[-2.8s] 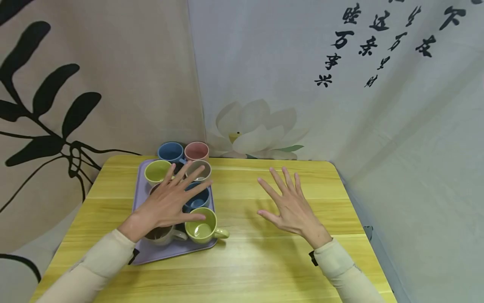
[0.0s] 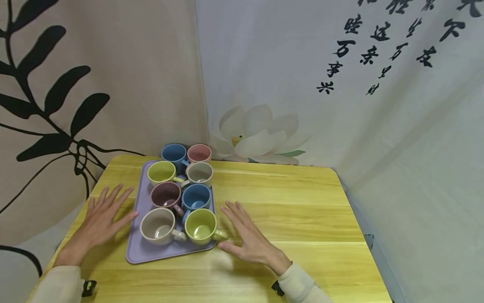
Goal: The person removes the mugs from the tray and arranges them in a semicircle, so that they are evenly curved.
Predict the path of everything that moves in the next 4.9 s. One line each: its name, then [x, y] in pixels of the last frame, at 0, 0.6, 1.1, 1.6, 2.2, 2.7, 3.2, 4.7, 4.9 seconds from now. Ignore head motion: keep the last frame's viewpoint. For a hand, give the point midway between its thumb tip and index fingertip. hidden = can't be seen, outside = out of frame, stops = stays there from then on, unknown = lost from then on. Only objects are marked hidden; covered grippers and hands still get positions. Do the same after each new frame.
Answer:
yellow-green mug: [201, 227] [201, 227] [201, 227] [201, 227] [202, 227] [201, 228] [203, 229] [256, 206] [268, 203]
right hand: [217, 225] [212, 226] [212, 230] [212, 234] [212, 235] [212, 235] [215, 235] [264, 218] [275, 216]

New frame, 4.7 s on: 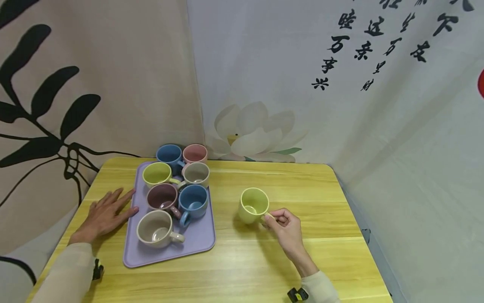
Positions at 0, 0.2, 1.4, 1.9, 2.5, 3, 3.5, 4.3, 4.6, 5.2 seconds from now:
yellow-green mug: [253, 205] [266, 202] [317, 194] [336, 201] [352, 214] stops
right hand: [262, 217] [273, 214] [315, 207] [332, 212] [345, 223] [339, 223] [338, 222] [342, 218] [332, 207] [265, 201]

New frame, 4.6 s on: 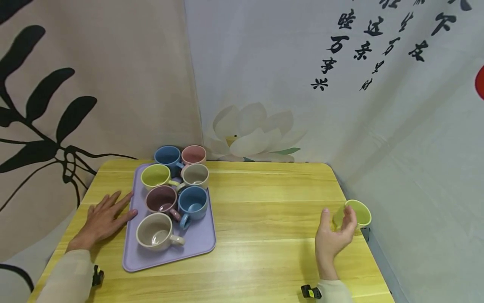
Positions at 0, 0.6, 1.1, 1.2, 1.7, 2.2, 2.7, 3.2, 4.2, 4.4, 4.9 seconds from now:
blue mug: [193, 204] [193, 204] [193, 204] [193, 204] [193, 204] [193, 204] [193, 203] [195, 207] [198, 209] [198, 209] [203, 208]
right hand: [332, 207] [265, 202] [218, 219] [212, 221] [190, 226] [180, 227] [181, 228] [194, 224] [202, 221] [202, 221] [207, 219]

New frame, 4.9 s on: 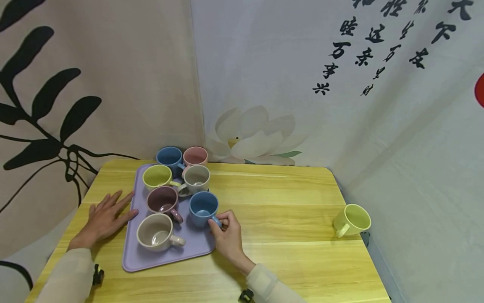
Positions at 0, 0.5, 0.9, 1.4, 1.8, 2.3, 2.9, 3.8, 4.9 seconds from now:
blue mug: [203, 209] [222, 202] [252, 192] [291, 189] [313, 191] [327, 193] [335, 195] stops
right hand: [207, 220] [226, 213] [251, 204] [287, 199] [307, 199] [319, 200] [324, 201] [326, 203] [314, 200]

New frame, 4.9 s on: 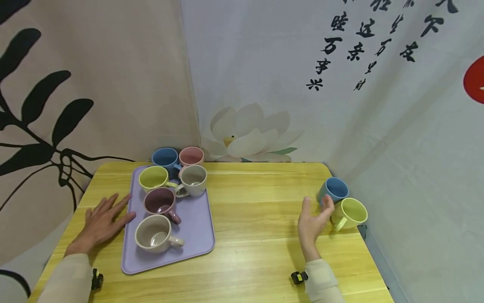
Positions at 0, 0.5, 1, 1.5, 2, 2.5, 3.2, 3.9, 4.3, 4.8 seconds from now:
beige mug: [154, 234] [154, 234] [154, 234] [154, 234] [154, 234] [154, 234] [155, 234] [158, 236] [160, 241] [174, 241]
right hand: [311, 196] [266, 195] [224, 210] [195, 231] [179, 241] [172, 243] [167, 239] [169, 244] [173, 247] [187, 248]

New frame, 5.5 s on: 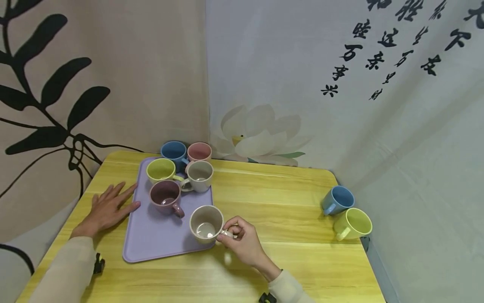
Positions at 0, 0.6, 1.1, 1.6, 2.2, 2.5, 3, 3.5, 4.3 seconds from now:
beige mug: [206, 225] [240, 204] [263, 196] [284, 190] [303, 185] [309, 184] [313, 183] [318, 182] [321, 183]
right hand: [217, 234] [245, 217] [265, 207] [285, 199] [301, 192] [305, 191] [308, 188] [310, 187] [313, 189]

